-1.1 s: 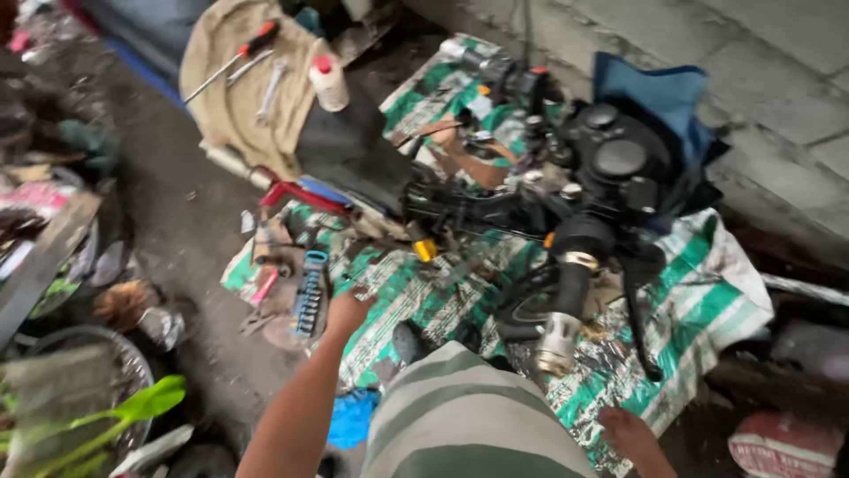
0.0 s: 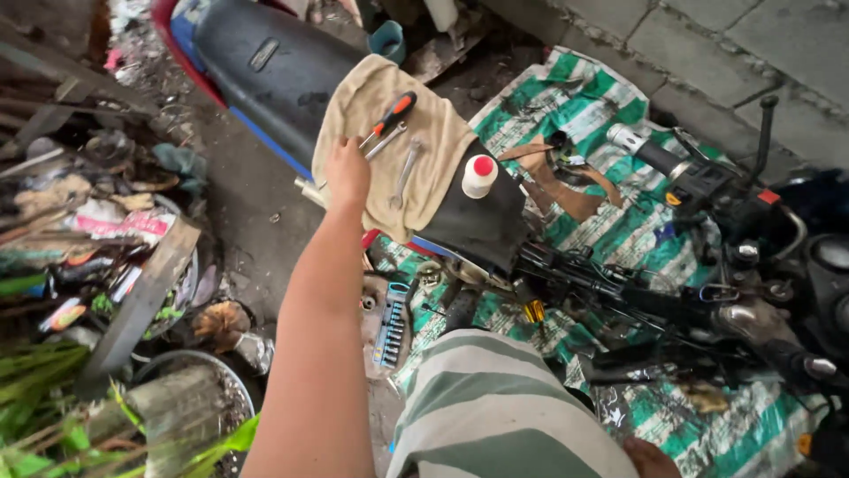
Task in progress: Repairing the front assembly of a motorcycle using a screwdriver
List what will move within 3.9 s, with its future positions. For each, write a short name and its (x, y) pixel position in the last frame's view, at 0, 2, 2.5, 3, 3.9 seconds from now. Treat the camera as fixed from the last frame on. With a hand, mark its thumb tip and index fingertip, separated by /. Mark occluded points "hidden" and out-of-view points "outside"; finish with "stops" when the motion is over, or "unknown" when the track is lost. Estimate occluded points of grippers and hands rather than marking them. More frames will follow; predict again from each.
orange and black screwdriver: (379, 129) outside outside outside outside
left hand: (353, 156)/(362, 139) outside outside outside outside
right hand: (623, 437)/(627, 437) outside outside unknown

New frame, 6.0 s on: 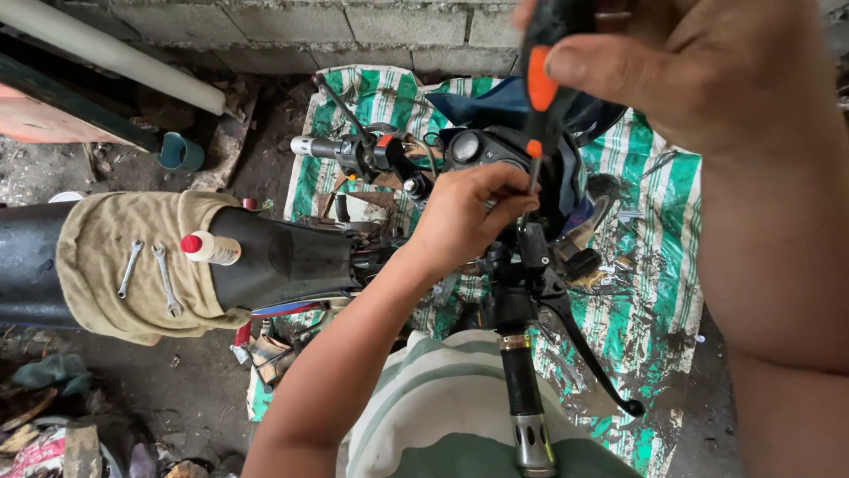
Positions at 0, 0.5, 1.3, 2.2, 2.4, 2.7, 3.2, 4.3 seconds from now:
orange and black screwdriver: (539, 130) (551, 133) (546, 120) (549, 95) (532, 108) (550, 111) (551, 101) (543, 112)
right hand: (562, 60)/(549, 12) (508, 112)/(542, 77) (512, 118)/(527, 49) (507, 124)/(537, 74) (509, 125)/(513, 68) (502, 139)/(517, 79) (513, 127)/(516, 84) (501, 144)/(513, 83)

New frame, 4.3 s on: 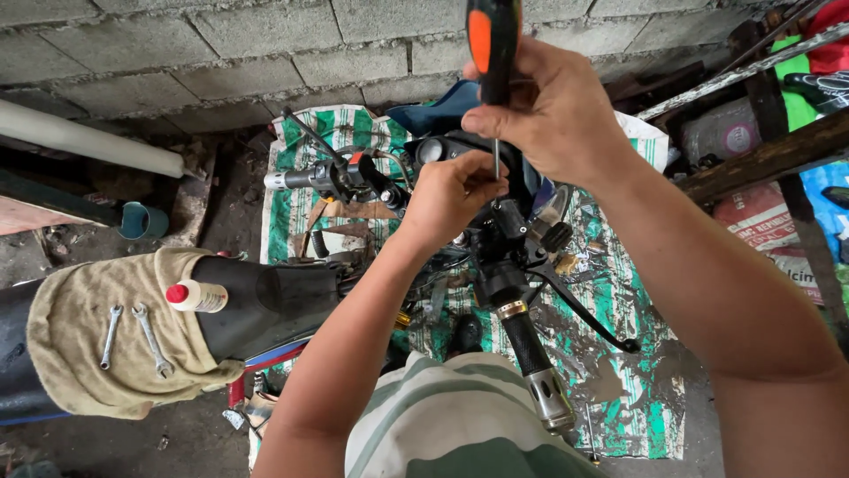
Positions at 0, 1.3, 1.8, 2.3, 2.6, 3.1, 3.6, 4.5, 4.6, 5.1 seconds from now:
orange and black screwdriver: (495, 96) (557, 108) (537, 113) (551, 119) (564, 94) (547, 101) (530, 123) (529, 105) (517, 104) (526, 110)
left hand: (506, 187)/(501, 175) (535, 207)/(545, 197) (529, 210)/(532, 206) (532, 215)/(535, 212) (533, 220)/(536, 216) (541, 215)/(539, 206) (537, 212)/(538, 206) (534, 206)/(533, 199) stops
right hand: (467, 123)/(466, 70) (552, 115)/(540, 68) (539, 117)/(521, 74) (503, 80)/(510, 28) (542, 102)/(547, 72) (540, 82)/(538, 5) (572, 84)/(517, 29) (511, 131)/(523, 52) (520, 126)/(525, 37) (508, 136)/(523, 63)

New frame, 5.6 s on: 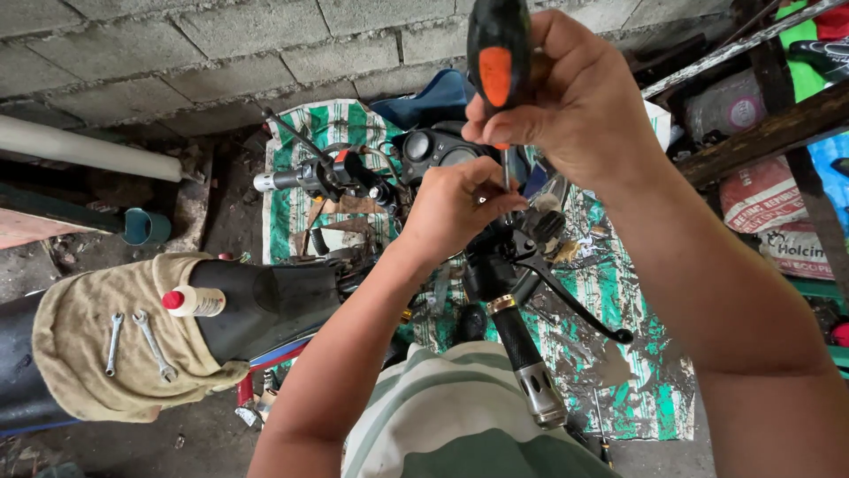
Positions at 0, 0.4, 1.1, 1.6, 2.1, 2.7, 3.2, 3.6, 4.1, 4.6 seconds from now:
orange and black screwdriver: (500, 109) (504, 117) (491, 122) (511, 106) (502, 116) (507, 115) (507, 109) (596, 65) (632, 133) (654, 167)
black brake reservoir cover: hidden hidden hidden hidden hidden hidden (494, 223) (496, 224) (492, 218) (422, 191)
left hand: (524, 203)/(505, 192) (524, 205)/(505, 197) (516, 206)/(517, 189) (515, 201)/(522, 188) (515, 204)/(519, 195) (520, 209)/(506, 202) (507, 237)/(515, 215) (505, 238)/(517, 212) (502, 233)/(513, 207) (431, 212)/(439, 175)
right hand: (486, 136)/(493, 67) (483, 150)/(474, 84) (504, 136)/(492, 86) (497, 139)/(504, 87) (488, 157)/(498, 97) (492, 160)/(492, 130) (505, 146)/(497, 130) (585, 111)/(585, 92) (628, 177)/(629, 160) (649, 202)/(652, 194)

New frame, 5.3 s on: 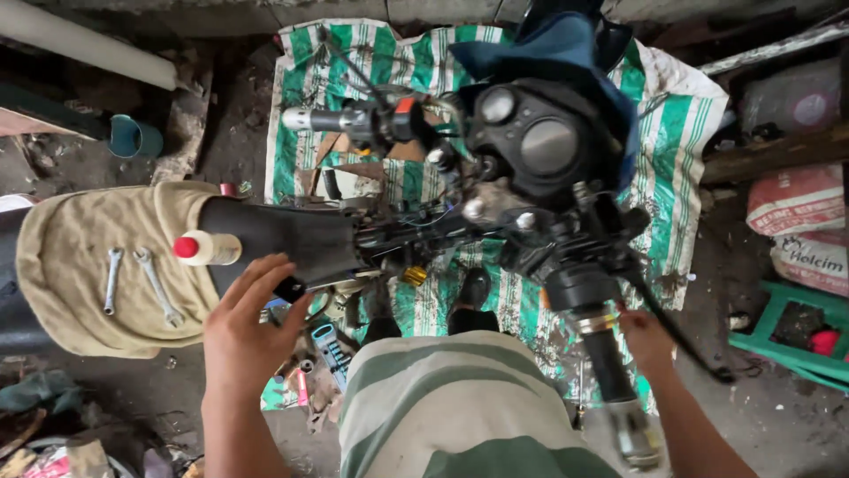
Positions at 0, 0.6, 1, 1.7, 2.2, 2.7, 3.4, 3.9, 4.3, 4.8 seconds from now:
orange and black screwdriver: (621, 308) (434, 320) (327, 309) (179, 255) (155, 266) (148, 259) stops
small white fluid bottle: (214, 248) (214, 248) (214, 248) (214, 248) (214, 248) (214, 248) (219, 250) (448, 335) (441, 351) (605, 330)
red bottle cap: (186, 247) (186, 247) (186, 247) (186, 247) (186, 247) (186, 247) (198, 244) (446, 335) (444, 356) hidden
black brake reservoir cover: (289, 288) (104, 312) (119, 271) (121, 267) (91, 271) stops
left hand: (306, 294)/(292, 268) (129, 316)/(88, 285) (145, 276)/(94, 245) (147, 276)/(100, 237) (127, 306)/(75, 299) (174, 298)/(132, 284) (235, 269)/(199, 230) (435, 370)/(447, 310) (442, 380)/(444, 336) (608, 390)/(645, 343)
right hand: (628, 323)/(625, 315) (458, 332)/(460, 336) (360, 322)/(354, 308) (203, 283)/(207, 256) (175, 300)/(188, 264) (324, 327)/(340, 306) (431, 370)/(446, 341) (430, 343)/(442, 294) (419, 383)/(445, 319) (564, 371)/(605, 287)

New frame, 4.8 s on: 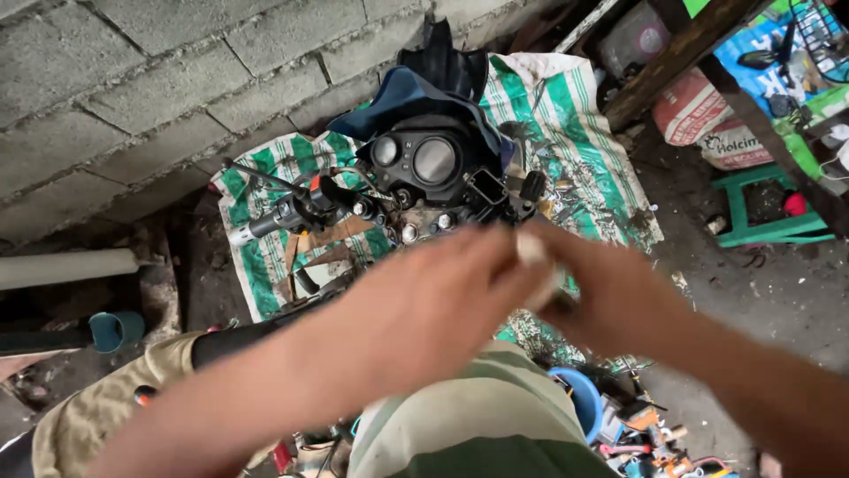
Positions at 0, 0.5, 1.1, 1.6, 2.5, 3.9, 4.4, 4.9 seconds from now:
small white fluid bottle: (541, 270) (554, 163) (540, 156) (524, 171) (527, 170) (533, 170) (497, 148) (269, 256)
red bottle cap: hidden hidden (520, 132) (425, 177) (401, 258) (400, 251) (454, 135) (191, 268)
left hand: (516, 293)/(528, 250) (525, 166)/(527, 145) (515, 146)/(511, 132) (442, 192)/(430, 177) (420, 276)/(408, 249) (417, 269)/(415, 233) (470, 151)/(464, 118) (230, 268)/(209, 278)
right hand: (527, 317)/(519, 236) (536, 197)/(535, 140) (531, 190)/(525, 134) (541, 185)/(517, 140) (564, 166)/(521, 143) (557, 183)/(525, 143) (497, 188)/(480, 123) (294, 289)/(241, 233)

